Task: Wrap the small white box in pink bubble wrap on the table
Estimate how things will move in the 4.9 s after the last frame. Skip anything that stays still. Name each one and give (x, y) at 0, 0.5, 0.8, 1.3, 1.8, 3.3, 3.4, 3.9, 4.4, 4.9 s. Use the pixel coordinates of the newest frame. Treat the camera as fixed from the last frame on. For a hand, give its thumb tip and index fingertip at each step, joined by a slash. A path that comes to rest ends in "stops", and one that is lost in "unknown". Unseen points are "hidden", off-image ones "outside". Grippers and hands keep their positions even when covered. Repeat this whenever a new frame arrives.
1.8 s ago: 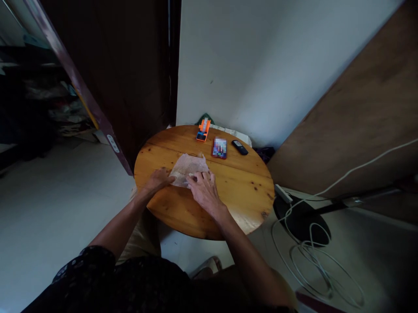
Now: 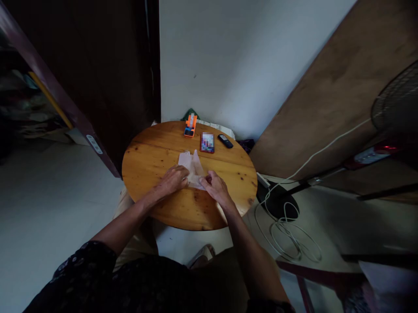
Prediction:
pink bubble wrap sheet: (193, 168) (192, 167) (188, 164) stops
left hand: (184, 178)/(187, 179) (186, 178)/(187, 181) (188, 178)/(188, 180) (187, 177)/(192, 171) (187, 175)/(186, 165) (186, 178)/(191, 164) (187, 178)/(191, 164) (186, 179)/(193, 170) stops
right hand: (202, 179)/(206, 173) (200, 178)/(200, 172) (194, 173)/(193, 167) (190, 174)/(189, 165) (189, 180)/(186, 163) (193, 177)/(187, 169) (194, 177)/(188, 168) (202, 167)/(200, 164) (192, 159)/(193, 160) (190, 158)/(190, 161)

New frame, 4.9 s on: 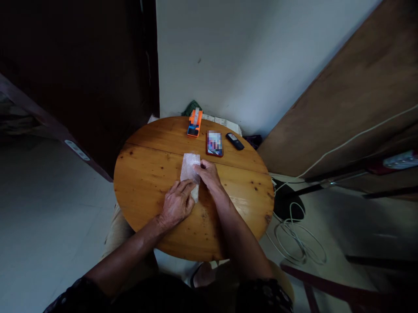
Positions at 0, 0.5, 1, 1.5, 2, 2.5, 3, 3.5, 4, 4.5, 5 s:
pink bubble wrap sheet: (191, 171) (191, 171) (193, 170) (189, 176) (188, 190) (186, 197) (190, 197) (192, 188) stops
left hand: (188, 196)/(197, 185) (188, 196)/(197, 183) (188, 195)/(196, 182) (187, 193)/(190, 182) (185, 191)/(183, 174) (179, 199)/(187, 186) (188, 199)/(189, 188) (191, 187)/(191, 183) (194, 190)/(192, 177) (192, 191)/(189, 181) (194, 188)/(193, 177)
right hand: (194, 166)/(194, 168) (192, 165)/(194, 168) (194, 166)/(194, 163) (189, 172)/(187, 171) (191, 194)/(184, 188) (192, 204)/(182, 194) (195, 199)/(186, 191) (191, 194)/(194, 172) (193, 187)/(200, 169) (193, 189)/(197, 173) (194, 184)/(193, 170)

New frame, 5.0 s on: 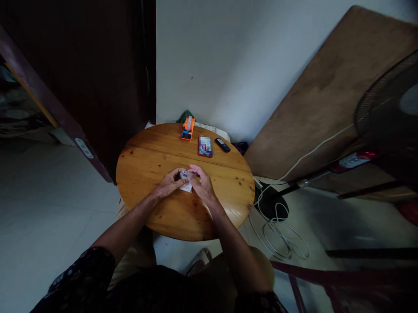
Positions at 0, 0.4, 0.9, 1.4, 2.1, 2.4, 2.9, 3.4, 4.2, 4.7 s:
left hand: (188, 181)/(187, 173) (186, 180)/(188, 172) (186, 177)/(186, 172) (184, 174)/(186, 171) (184, 176)/(184, 170) (184, 175)/(182, 166) (184, 175)/(181, 165) (175, 171)/(172, 164) (127, 200)/(128, 194) (129, 191)/(130, 192)
right hand: (189, 177)/(188, 166) (189, 169)/(186, 170) (189, 173)/(185, 173) (189, 184)/(184, 177) (189, 183)/(183, 180) (188, 183)/(184, 180) (187, 184)/(184, 179) (202, 176)/(198, 173) (206, 174)/(201, 175) (207, 175)/(202, 176)

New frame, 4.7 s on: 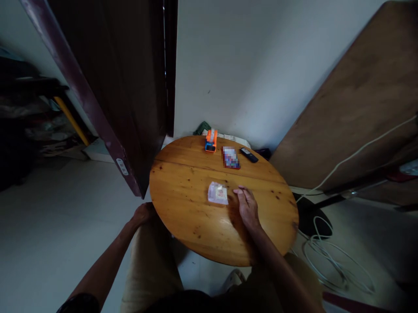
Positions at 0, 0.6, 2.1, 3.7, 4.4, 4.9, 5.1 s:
left hand: (157, 208)/(157, 208) (151, 207)/(152, 207) (219, 200)/(223, 196) (219, 200)/(211, 190) (219, 184)/(211, 171) (220, 181)/(214, 175) (221, 180)/(216, 176)
right hand: (240, 191)/(233, 191) (239, 190)/(233, 191) (218, 178)/(221, 185) (225, 179)/(227, 166) (220, 180)/(225, 178) (220, 180)/(220, 180) (219, 182)/(219, 178)

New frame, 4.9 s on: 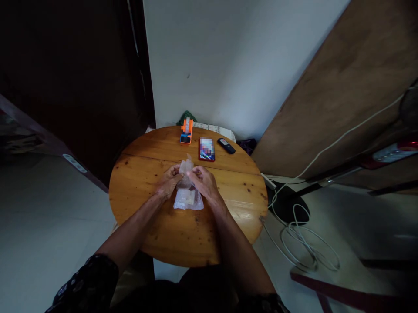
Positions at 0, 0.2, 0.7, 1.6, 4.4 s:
pink bubble wrap sheet: (187, 187) (187, 187) (190, 181) (188, 171) (179, 184)
left hand: (186, 174)/(183, 167) (186, 173)/(184, 168) (176, 166)/(174, 164) (165, 169)/(165, 162) (188, 231)/(191, 232)
right hand: (188, 172)/(190, 172) (187, 175)/(188, 171) (202, 166)/(201, 170) (208, 167)/(205, 168) (226, 218)/(215, 201)

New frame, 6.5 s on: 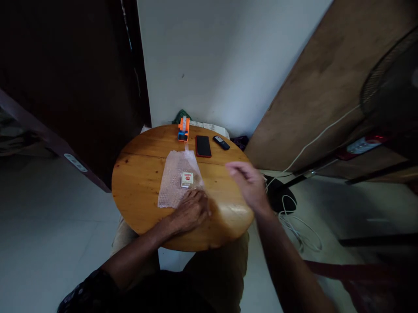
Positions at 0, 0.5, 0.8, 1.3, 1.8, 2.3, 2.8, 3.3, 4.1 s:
small white box: (187, 180) (187, 178) (202, 176) (230, 182) (230, 182) (230, 182) (230, 182) (217, 179) (194, 174)
left hand: (209, 212)/(209, 204) (209, 216)/(211, 198) (209, 216)/(210, 199) (207, 216)/(211, 203) (206, 210)/(211, 201) (180, 194)/(180, 178) (196, 209)/(198, 187) (198, 210)/(199, 188) (198, 211)/(201, 186)
right hand: (233, 171)/(230, 165) (187, 183)/(180, 172) (200, 182)/(196, 167) (195, 185)/(188, 176) (199, 178)/(197, 172) (197, 179)/(198, 170) (201, 177)/(198, 171) (209, 178)/(207, 168) (189, 176)/(192, 171)

